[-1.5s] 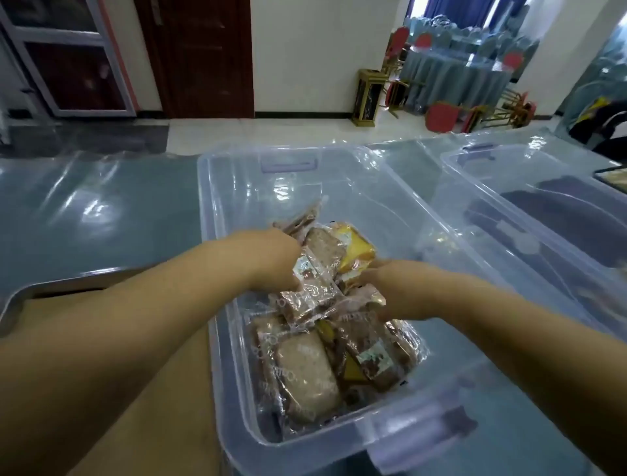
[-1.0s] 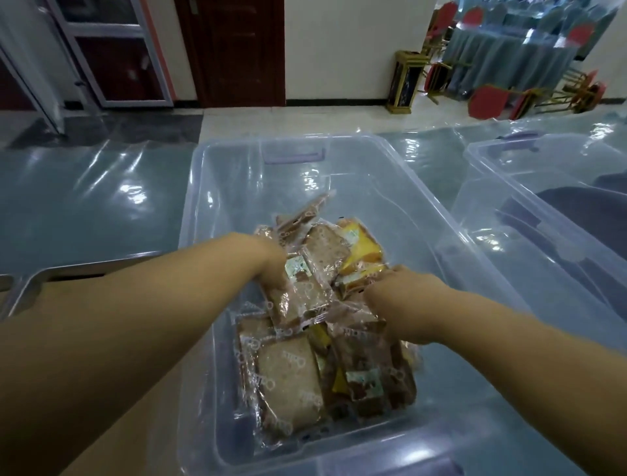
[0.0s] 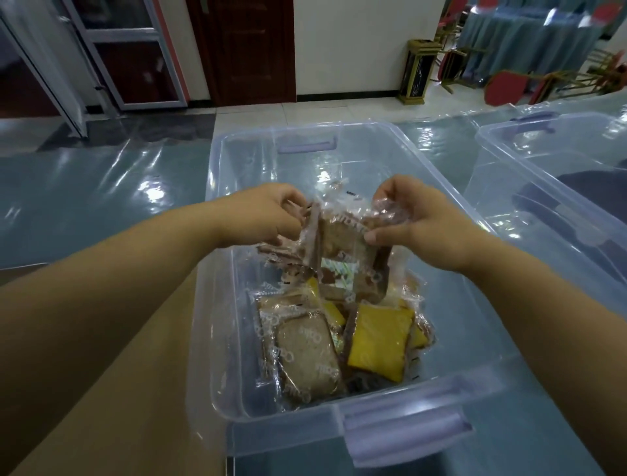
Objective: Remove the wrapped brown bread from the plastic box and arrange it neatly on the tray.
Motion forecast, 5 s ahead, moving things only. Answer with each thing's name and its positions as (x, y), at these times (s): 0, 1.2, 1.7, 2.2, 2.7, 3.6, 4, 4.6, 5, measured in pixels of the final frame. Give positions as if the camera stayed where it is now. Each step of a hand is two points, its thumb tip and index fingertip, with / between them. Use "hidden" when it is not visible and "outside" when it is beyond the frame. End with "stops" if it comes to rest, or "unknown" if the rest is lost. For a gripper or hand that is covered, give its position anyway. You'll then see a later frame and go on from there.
wrapped brown bread slices: (299, 250) (301, 249) (46, 198) outside (65, 346) (122, 326) (160, 277) (153, 275) (70, 290)
wrapped brown bread slices: (351, 255) (376, 232) (195, 166) outside (158, 333) (162, 321) (190, 271) (191, 266) (194, 282)
left hand: (301, 233)/(313, 213) (291, 231)/(279, 200) outside outside (77, 311)/(59, 299) (118, 359)/(128, 314) (158, 305)/(165, 276) (149, 302)/(154, 276) (59, 321)/(65, 302)
right hand: (366, 237)/(375, 209) (373, 209)/(392, 181) (192, 130)/(242, 69) outside (141, 300)/(171, 280) (131, 368)/(180, 284) (192, 295)/(201, 261) (201, 281)/(208, 255) (99, 311)/(113, 277)

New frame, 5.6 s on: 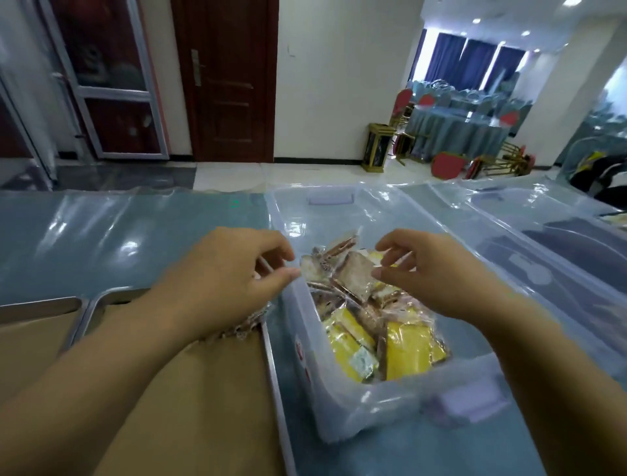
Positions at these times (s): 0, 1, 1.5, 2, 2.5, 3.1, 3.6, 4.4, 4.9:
wrapped brown bread slices: (336, 249) (331, 256) (321, 271) (316, 274) (332, 263) (341, 194) (159, 244) (70, 392) (118, 317)
wrapped brown bread slices: (356, 275) (356, 275) (359, 284) (370, 269) (388, 259) (412, 208) (303, 204) (154, 327) (150, 295)
left hand: (302, 270)/(298, 263) (320, 248)/(314, 244) (305, 262)/(304, 257) (324, 258)/(317, 255) (342, 253)/(329, 247) (349, 192)/(321, 165) (161, 240)/(109, 217) (74, 368)/(61, 358) (124, 296)/(108, 290)
right hand: (369, 271)/(370, 249) (349, 242)/(357, 232) (368, 268)/(368, 260) (375, 267)/(383, 256) (385, 252)/(391, 237) (417, 212)/(429, 198) (304, 213)/(333, 184) (153, 339)/(161, 320) (131, 309)/(156, 289)

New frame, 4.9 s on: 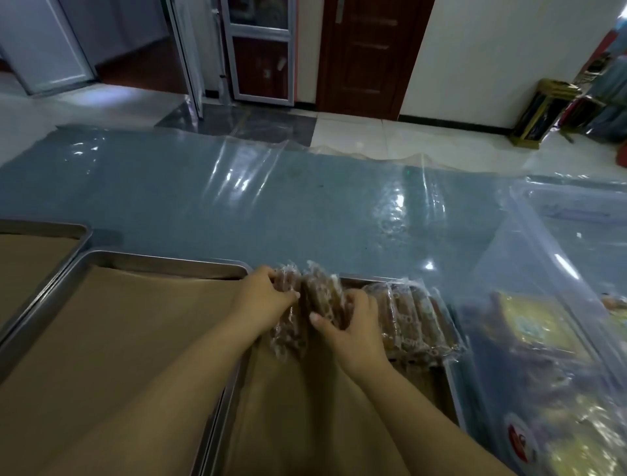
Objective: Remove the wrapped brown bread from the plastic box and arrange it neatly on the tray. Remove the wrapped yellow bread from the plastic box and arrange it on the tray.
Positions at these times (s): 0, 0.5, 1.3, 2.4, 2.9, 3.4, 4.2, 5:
wrapped brown bread slices: (287, 309) (319, 316) (306, 303) (313, 307) stops
wrapped brown bread slices: (326, 297) (358, 323) (351, 310) stops
wrapped yellow bread slices: (583, 447) (583, 447) (583, 447) (583, 447) (583, 447) outside outside outside
left hand: (300, 292)/(284, 279) (328, 371)/(324, 316) (297, 349)/(303, 316) outside outside (614, 456)/(586, 423) (606, 451)/(572, 399) outside/(617, 422)
right hand: (311, 314)/(336, 293) (341, 367)/(357, 316) (348, 344)/(364, 309) outside outside outside outside outside

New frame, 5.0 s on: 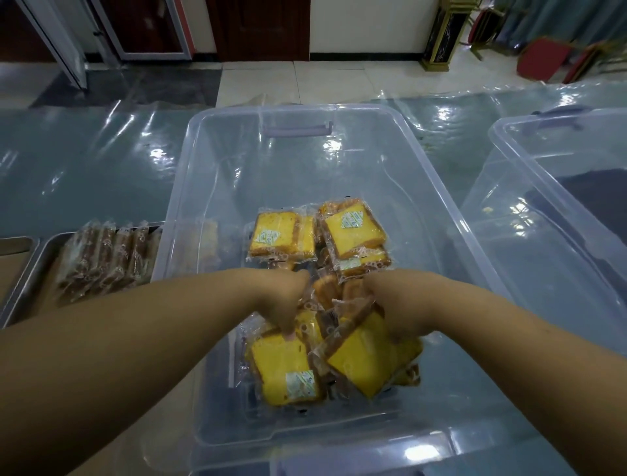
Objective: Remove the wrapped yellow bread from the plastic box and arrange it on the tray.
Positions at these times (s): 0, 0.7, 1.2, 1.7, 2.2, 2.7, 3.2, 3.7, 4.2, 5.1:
wrapped yellow bread slices: (286, 361) (253, 224) outside outside outside outside (7, 267) outside stops
wrapped yellow bread slices: (370, 353) (364, 248) (37, 223) outside outside (44, 269) (66, 266) (37, 263) (21, 259) (21, 259)
left hand: (291, 335)/(305, 291) (245, 230)/(211, 199) outside outside outside outside outside outside outside (191, 309)/(200, 273)
right hand: (388, 329)/(364, 299) (382, 256)/(384, 203) unknown

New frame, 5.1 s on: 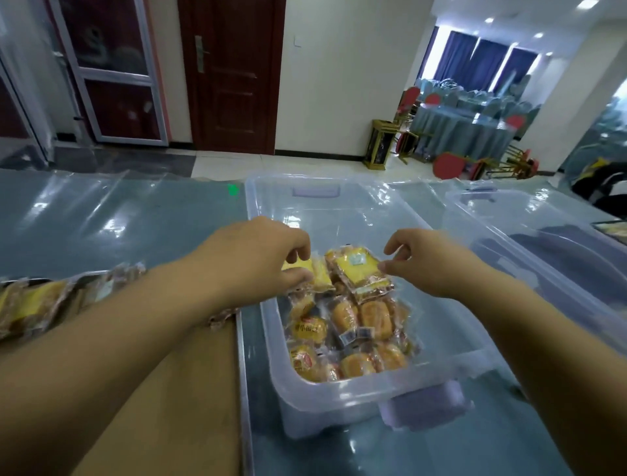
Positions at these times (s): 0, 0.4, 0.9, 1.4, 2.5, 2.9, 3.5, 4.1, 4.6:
wrapped yellow bread slices: (309, 272) (309, 272) (306, 269) (293, 272) (263, 202) outside outside outside outside
wrapped yellow bread slices: (360, 269) (360, 269) (354, 267) (345, 272) (358, 181) (140, 281) outside outside outside
left hand: (317, 274)/(312, 256) (322, 266)/(317, 254) (315, 281)/(316, 266) (312, 286)/(318, 271) (274, 197)/(296, 190) outside outside outside outside
right hand: (375, 264)/(382, 253) (370, 256)/(379, 255) (364, 277)/(369, 278) (360, 275)/(369, 268) (390, 166)/(407, 163) (156, 257)/(176, 258) outside outside outside

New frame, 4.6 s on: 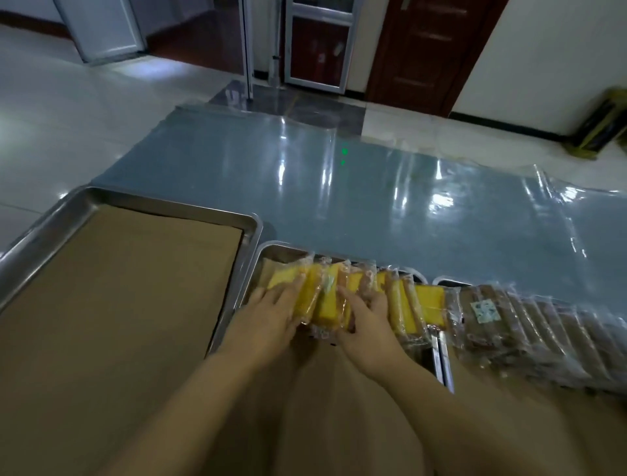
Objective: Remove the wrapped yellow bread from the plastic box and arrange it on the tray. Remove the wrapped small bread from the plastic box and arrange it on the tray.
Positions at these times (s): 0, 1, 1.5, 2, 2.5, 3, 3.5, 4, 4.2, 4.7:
left hand: (299, 310)/(301, 269) (303, 336)/(305, 302) outside/(493, 443) unknown
right hand: (332, 325)/(339, 281) (366, 333)/(379, 299) outside unknown

